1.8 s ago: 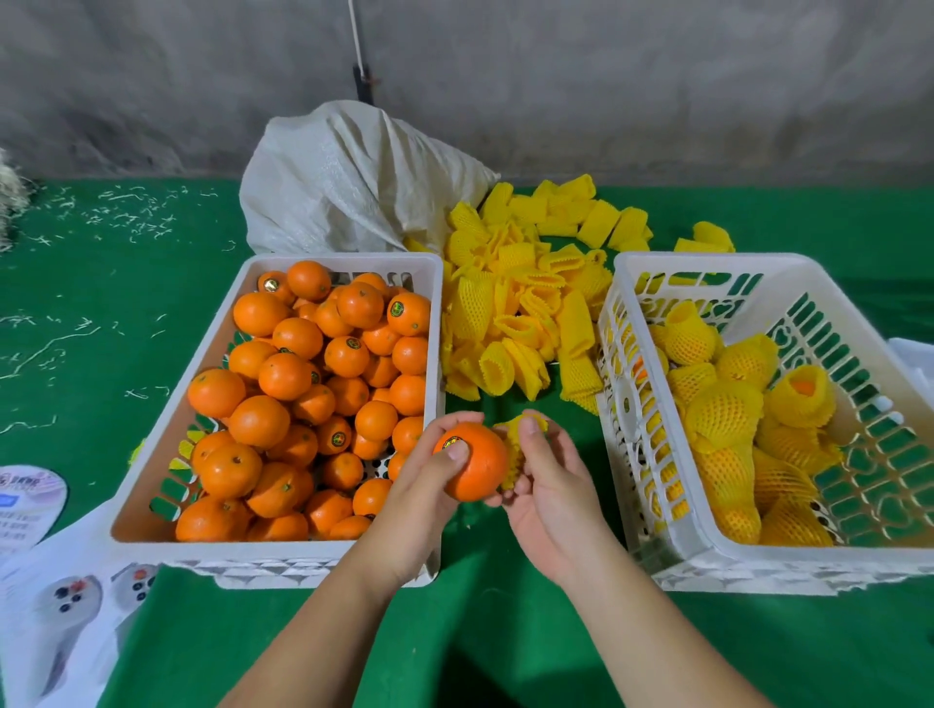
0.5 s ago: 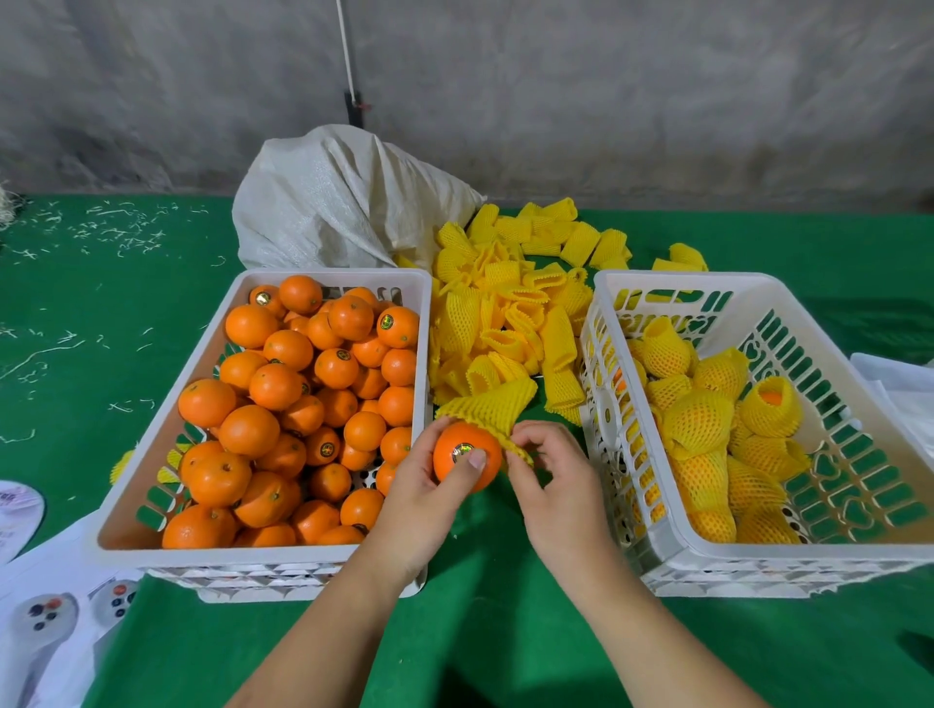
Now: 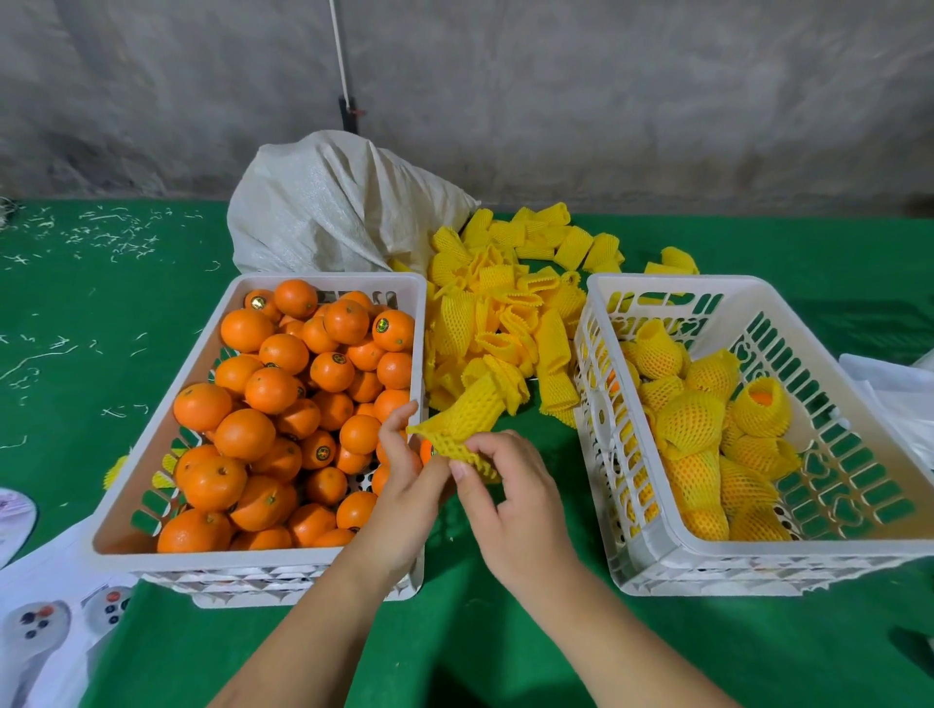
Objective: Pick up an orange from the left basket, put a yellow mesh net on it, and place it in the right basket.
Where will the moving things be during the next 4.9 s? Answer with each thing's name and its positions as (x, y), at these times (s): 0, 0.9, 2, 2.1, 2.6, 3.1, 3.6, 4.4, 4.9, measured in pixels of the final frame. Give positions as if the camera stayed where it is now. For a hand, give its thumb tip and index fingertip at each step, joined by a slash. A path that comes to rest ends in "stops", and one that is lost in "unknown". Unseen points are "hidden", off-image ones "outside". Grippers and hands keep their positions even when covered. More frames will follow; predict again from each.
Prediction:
orange with sticker: (450, 450) (461, 453) (438, 431) (456, 441) (442, 439) (461, 430) (455, 431) hidden hidden
yellow mesh net: (467, 420) (461, 436) (444, 423) (457, 430) (440, 435) (454, 435) (444, 434) (700, 374) (700, 374)
left hand: (456, 450)/(428, 404) (485, 463)/(466, 414) (440, 457)/(443, 425) (474, 468)/(447, 427) (449, 468)/(431, 408) (463, 451)/(424, 397) (481, 441)/(436, 401) (404, 465)/(382, 416) (368, 462)/(350, 425)
right hand: (459, 461)/(464, 445) (503, 439)/(495, 420) (456, 484)/(471, 446) (471, 477)/(487, 431) (466, 488)/(480, 448) (469, 454)/(464, 418) (496, 460)/(498, 419) (561, 401)/(580, 339) (560, 391)/(555, 355)

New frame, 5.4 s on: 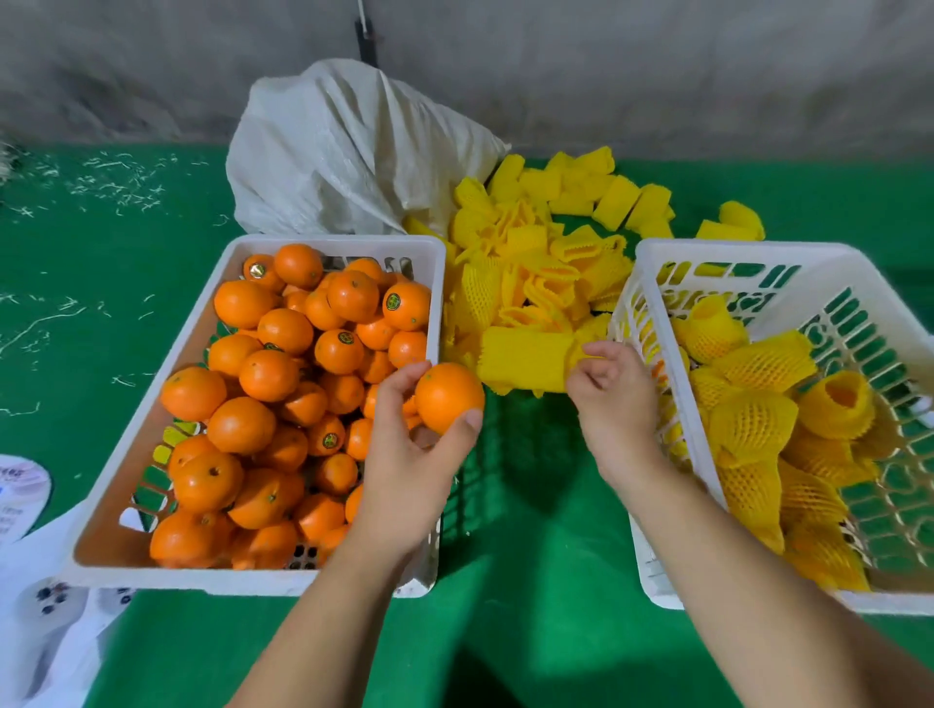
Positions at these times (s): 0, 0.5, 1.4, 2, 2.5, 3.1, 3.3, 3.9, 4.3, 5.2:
orange: (448, 397) (482, 462) (475, 473) (490, 462) (427, 449) (454, 452) (433, 453) (431, 446) (449, 439) (713, 354)
yellow mesh net: (525, 359) (518, 413) (515, 405) (505, 405) (457, 418) (469, 424) (455, 435) (449, 433) (457, 422) (713, 347)
left hand: (475, 416)/(437, 369) (476, 473)/(492, 425) (503, 500)/(482, 425) (503, 501)/(485, 441) (440, 466)/(420, 448) (475, 480)/(451, 437) (461, 477)/(426, 430) (437, 454)/(429, 432) (466, 468)/(440, 418) (450, 454)/(443, 406)
right hand: (566, 371)/(573, 349) (537, 424)/(538, 430) (517, 461)/(514, 451) (527, 474)/(515, 440) (495, 499)/(481, 484) (511, 469)/(505, 438) (472, 503)/(468, 476) (468, 499)/(461, 462) (505, 473)/(498, 429) (664, 374)/(696, 363)

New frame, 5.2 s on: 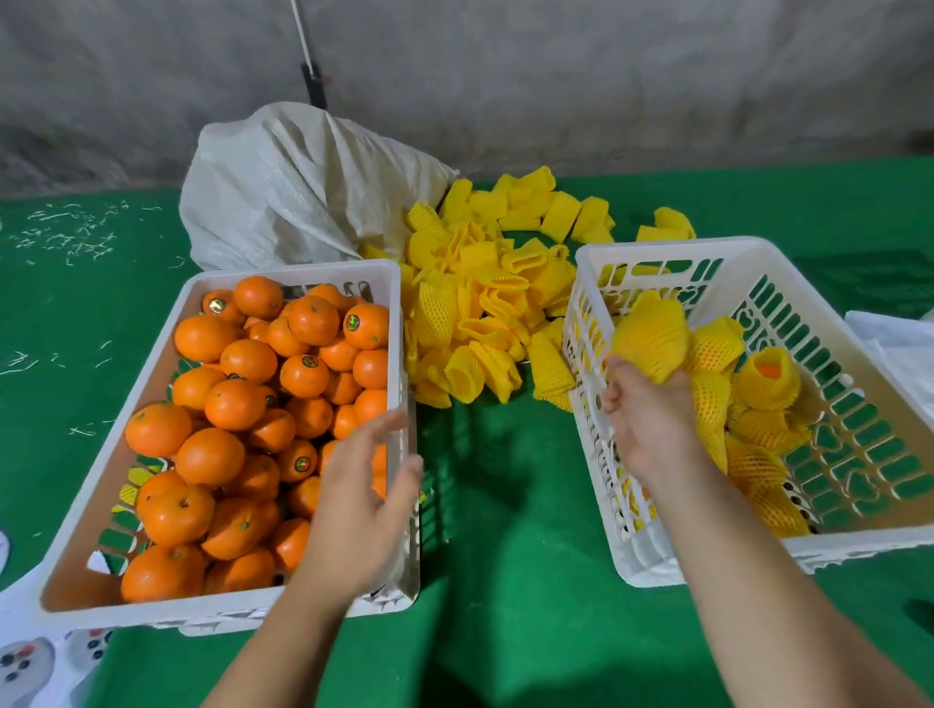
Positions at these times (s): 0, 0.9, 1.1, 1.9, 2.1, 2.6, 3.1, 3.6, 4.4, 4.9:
orange: hidden (331, 402) (389, 422) (442, 507) (452, 503) (426, 469) (421, 460) (405, 456) (398, 465) (492, 454)
yellow mesh net: (464, 374) (463, 383) (453, 407) (455, 430) (455, 417) (448, 423) (421, 417) (419, 431) (406, 452) (491, 446)
left hand: (413, 456)/(405, 412) (360, 397)/(324, 372) (418, 428)/(375, 389) (471, 512)/(468, 454) (480, 515)/(460, 433) (440, 468)/(420, 422) (447, 477)/(414, 415) (424, 480)/(399, 434) (409, 477)/(391, 425) (480, 510)/(452, 426)
right hand: (604, 364)/(632, 351) (484, 392)/(487, 383) (469, 419)/(465, 404) (468, 438)/(480, 442) (467, 436)/(474, 431) (480, 470)/(465, 455) (457, 463)/(439, 435) (438, 487)/(436, 457) (414, 507)/(421, 454) (463, 452)/(491, 416)

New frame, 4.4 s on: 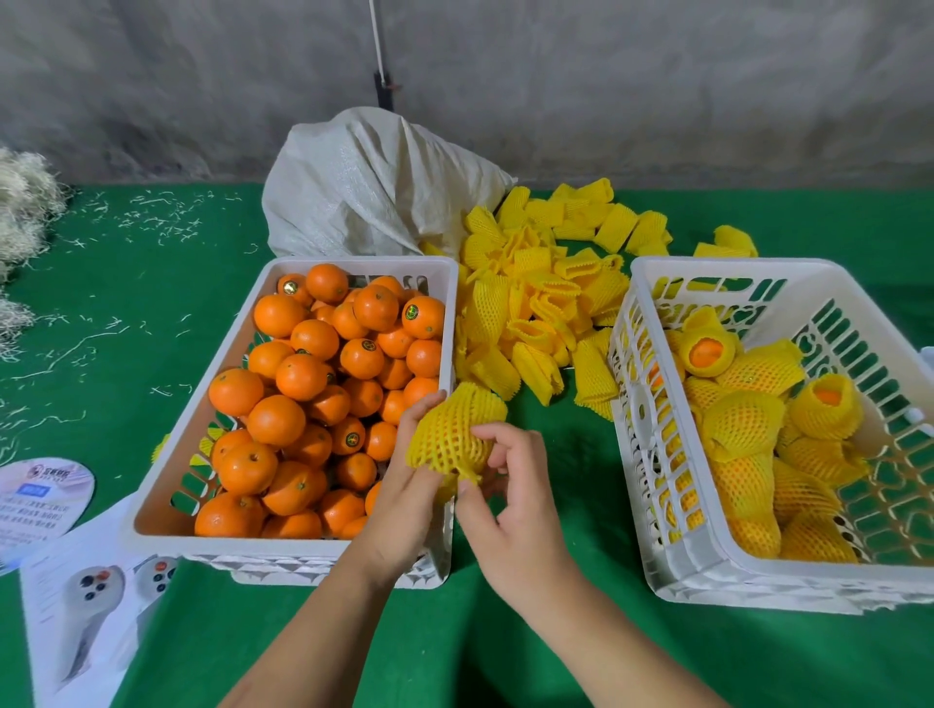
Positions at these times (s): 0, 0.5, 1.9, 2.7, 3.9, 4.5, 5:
orange: (450, 441) (537, 442) hidden hidden hidden hidden hidden
yellow mesh net: (457, 431) (533, 436) (710, 379) stops
orange: hidden hidden hidden (517, 467) (504, 443) (511, 451) (486, 442)
yellow mesh net: (593, 374) (593, 374) (589, 368) (509, 422) (507, 399) (519, 412) (496, 425)
left hand: (457, 455)/(444, 405) (521, 494)/(500, 413) (427, 477)/(423, 451) (518, 473)/(520, 427) (516, 437)/(497, 422) (535, 457)/(491, 414) (491, 456)/(482, 403)
right hand: (462, 481)/(473, 431) (510, 436)/(538, 408) (609, 422)/(592, 383) (513, 439)/(515, 432) (513, 440)/(512, 406) (556, 441)/(555, 419) (489, 474)/(503, 441)

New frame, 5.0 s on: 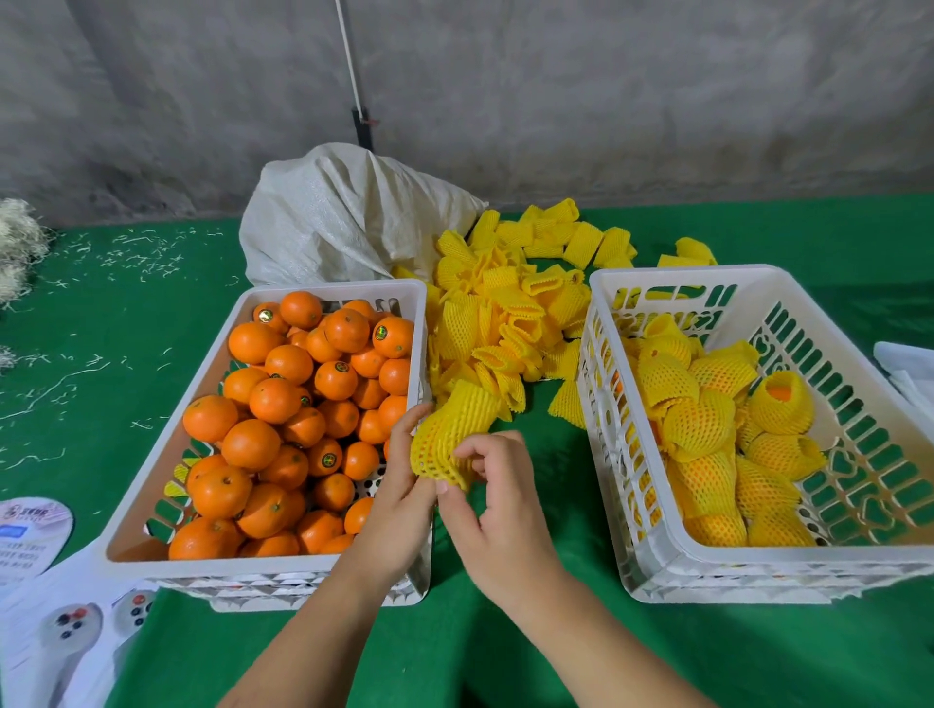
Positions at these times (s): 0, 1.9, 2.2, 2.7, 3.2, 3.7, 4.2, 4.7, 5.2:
orange with sticker: hidden hidden hidden hidden (395, 422) (416, 426) (423, 427) (457, 460) (437, 474)
yellow mesh net: hidden hidden hidden hidden (496, 362) (516, 360) (490, 376) (487, 440) (479, 424)
left hand: (451, 464)/(442, 414) (391, 483)/(390, 448) (381, 513)/(383, 484) (380, 494)/(371, 475) (415, 433)/(373, 402) (434, 445)/(400, 402) (448, 444)/(412, 401) (464, 465)/(451, 421) (446, 476)/(447, 431)
right hand: (444, 479)/(456, 447) (566, 432)/(571, 385) (508, 436)/(501, 394) (512, 385)/(529, 356) (500, 385)/(494, 377) (521, 374)/(529, 367) (530, 394)/(523, 379) (495, 455)/(484, 451) (486, 442)/(494, 444)

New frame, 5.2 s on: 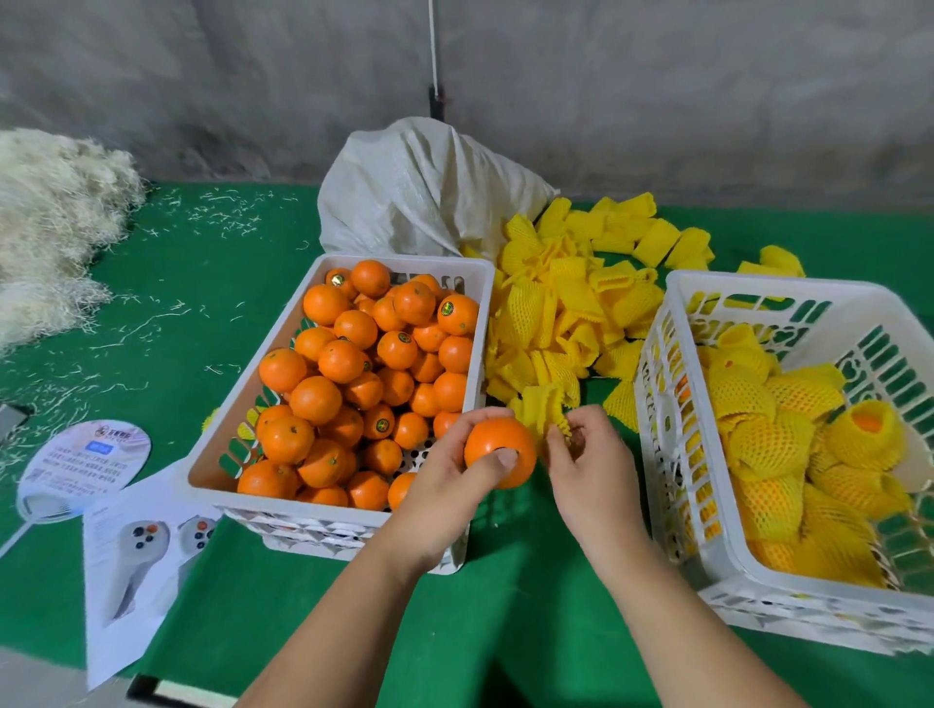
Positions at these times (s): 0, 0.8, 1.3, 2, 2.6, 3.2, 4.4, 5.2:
orange with sticker: (501, 453) (467, 438) (497, 452) (490, 431) (482, 425) (477, 422) (595, 418) hidden
yellow mesh net: (543, 410) (498, 411) (504, 420) (495, 402) (487, 400) (480, 412) (591, 417) (740, 356)
left hand: (512, 456)/(514, 412) (464, 410)/(471, 395) (520, 471)/(499, 430) (514, 437)/(488, 389) (497, 434)/(474, 391) (488, 437)/(461, 408) (533, 482)/(510, 401) unknown
right hand: (547, 429)/(557, 432) (522, 465)/(512, 452) (543, 455)/(530, 428) (531, 427)/(525, 405) (539, 424)/(529, 410) (519, 454)/(520, 444) (560, 425)/(607, 391) (609, 436)/(593, 381)

